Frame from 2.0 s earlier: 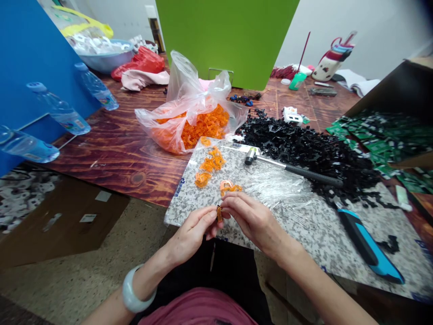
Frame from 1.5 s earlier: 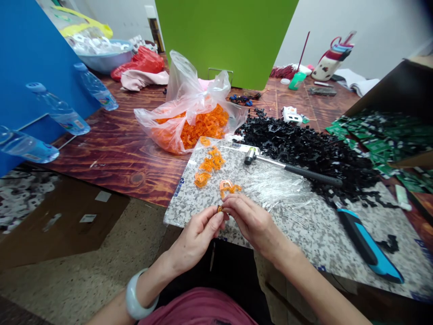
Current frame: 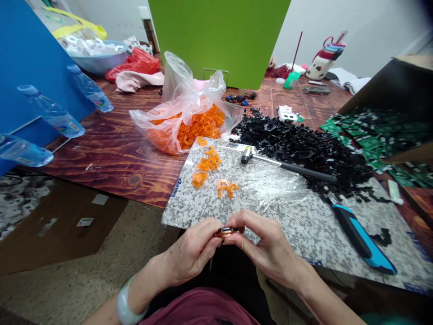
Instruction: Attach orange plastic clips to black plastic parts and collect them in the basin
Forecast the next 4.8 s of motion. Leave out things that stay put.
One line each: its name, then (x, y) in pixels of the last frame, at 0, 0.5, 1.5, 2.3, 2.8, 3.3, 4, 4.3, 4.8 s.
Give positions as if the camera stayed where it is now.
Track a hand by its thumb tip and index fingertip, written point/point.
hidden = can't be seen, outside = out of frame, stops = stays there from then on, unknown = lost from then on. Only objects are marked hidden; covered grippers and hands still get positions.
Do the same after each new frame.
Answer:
orange plastic clip: (226, 233) (227, 234) (223, 251) (238, 254) (248, 267) hidden hidden hidden hidden
black plastic part: (228, 230) (229, 231) (225, 248) (240, 252) (251, 264) hidden hidden hidden hidden
black plastic part: hidden hidden hidden hidden hidden hidden hidden (255, 228) (232, 221)
left hand: (219, 239)/(228, 242) (221, 242)/(227, 247) (217, 256)/(217, 266) (229, 257)/(238, 253) (239, 270)/(248, 266) (226, 257)/(236, 253) (239, 254)/(250, 255) (241, 242)/(248, 235) (227, 221)/(231, 223)
right hand: (229, 237)/(228, 234) (231, 239)/(229, 237) (228, 257)/(227, 257) (239, 263)/(236, 251) (254, 274)/(252, 270) outside (364, 210)/(366, 212) (250, 237)/(255, 229) (270, 201)/(271, 207)

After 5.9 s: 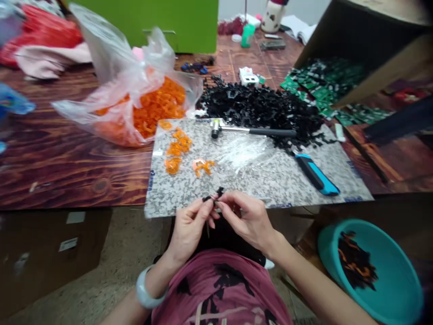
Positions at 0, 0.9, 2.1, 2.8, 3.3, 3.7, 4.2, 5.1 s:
black plastic part: (214, 196) (215, 198) (215, 186) (208, 193) (200, 194) (204, 198) (207, 209) (208, 225)
left hand: (210, 203)/(215, 222) (210, 204)/(215, 214) (215, 190)/(215, 190) (204, 198)/(211, 197) (196, 199)/(207, 200) (199, 204)/(205, 216) (202, 214)/(202, 231) (214, 233)/(205, 249)
right hand: (221, 205)/(218, 207) (223, 214)/(218, 215) (264, 253)/(269, 268) (238, 223)/(238, 215) (206, 212)/(201, 211) (210, 207)/(209, 212) (213, 214)/(215, 215) (213, 243)/(223, 245)

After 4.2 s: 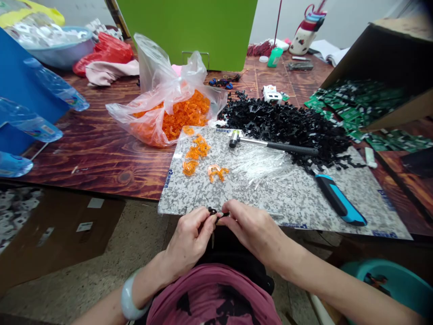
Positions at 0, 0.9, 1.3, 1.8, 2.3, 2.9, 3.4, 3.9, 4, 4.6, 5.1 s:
black plastic part: (218, 213) (217, 229) (216, 230) (219, 230) (219, 234) (219, 236) (220, 234) stops
left hand: (213, 217)/(211, 234) (222, 238)/(211, 253) (222, 237)/(218, 255) (218, 230)/(212, 249) (217, 234)/(212, 255) (217, 239)/(213, 259) (219, 238)/(215, 257) (220, 237)/(215, 256) (220, 236)/(216, 255) (220, 235)/(219, 254) (221, 235)/(219, 253)
right hand: (224, 218)/(225, 220) (220, 248)/(230, 252) (224, 240)/(227, 245) (222, 248)/(223, 237) (223, 249)/(226, 240) (221, 247)/(227, 247) (221, 246)/(228, 245) (221, 245)/(228, 243) (222, 244)/(228, 242) stops

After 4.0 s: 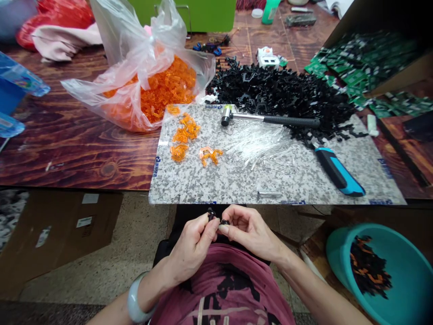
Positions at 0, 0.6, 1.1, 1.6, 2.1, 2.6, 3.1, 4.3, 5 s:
black plastic part: (216, 218) (217, 217) (217, 217) (218, 216) (215, 215) (221, 201) (222, 207) (220, 206) (202, 189)
left hand: (216, 222)/(213, 241) (216, 220)/(217, 239) (217, 220)/(216, 238) (219, 220)/(218, 238) (220, 222)/(216, 240) (222, 214)/(228, 211) (224, 215)/(230, 223) (216, 214)/(221, 227) (198, 193)/(205, 199)
right hand: (218, 231)/(225, 227) (219, 228)/(226, 226) (218, 227)/(226, 225) (221, 224)/(227, 224) (223, 224)/(227, 230) (229, 211)/(225, 213) (230, 207)/(225, 203) (226, 207)/(224, 215) (219, 154)/(217, 153)

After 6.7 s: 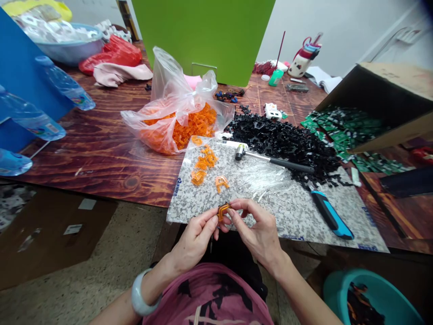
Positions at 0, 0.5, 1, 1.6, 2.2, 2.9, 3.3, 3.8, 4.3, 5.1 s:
black plastic part: (220, 211) (223, 214) (225, 217) (226, 224) (237, 224) hidden hidden hidden hidden hidden
orange plastic clip: (223, 210) (225, 211) (226, 220) (228, 226) (239, 227) hidden hidden hidden hidden hidden
black plastic part: hidden hidden hidden hidden hidden hidden hidden (319, 176) (294, 183) (224, 212)
left hand: (220, 217)/(232, 214) (225, 221)/(233, 215) (222, 226)/(229, 228) (223, 233)/(225, 242) (227, 232)/(236, 230) (229, 239)/(234, 233) (230, 239)/(235, 233) (212, 234)/(217, 226) (230, 225)/(236, 218) (221, 213)/(228, 218)
right hand: (234, 213)/(231, 210) (234, 216)/(231, 214) (230, 224)/(229, 216) (232, 227)/(231, 228) (238, 231)/(237, 227) (393, 302)/(400, 323) (342, 195)/(335, 196) (322, 172)/(324, 169) (309, 182)/(307, 191) (295, 192)/(294, 194)

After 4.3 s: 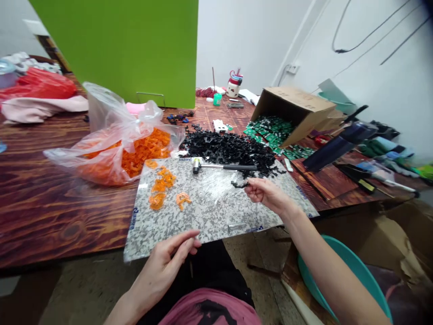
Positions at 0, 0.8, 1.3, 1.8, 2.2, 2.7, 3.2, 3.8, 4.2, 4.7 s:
black plastic part: (239, 184) (187, 230) (192, 227) (193, 227) (194, 226) (193, 224) (192, 227) (194, 239) (193, 232) (193, 230)
clear plastic pin: hidden (246, 190) (231, 200) (192, 234) (192, 234) (192, 235) (193, 234) hidden hidden hidden
left hand: (192, 241)/(200, 232) (182, 232)/(192, 235) (186, 230)/(191, 251) (188, 231)/(189, 253) (188, 231)/(191, 253) (191, 229)/(194, 249) (189, 230)/(195, 243) (196, 249)/(195, 269) (188, 232)/(197, 237) (188, 232)/(197, 234)
right hand: (247, 181)/(251, 188) (248, 190)/(249, 193) (232, 203)/(233, 204) (200, 237)/(196, 239) (200, 238)/(196, 240) (198, 237)/(193, 240) (199, 235)/(199, 234) (205, 238)/(202, 241) (207, 225)/(208, 216) (197, 240)/(199, 224)

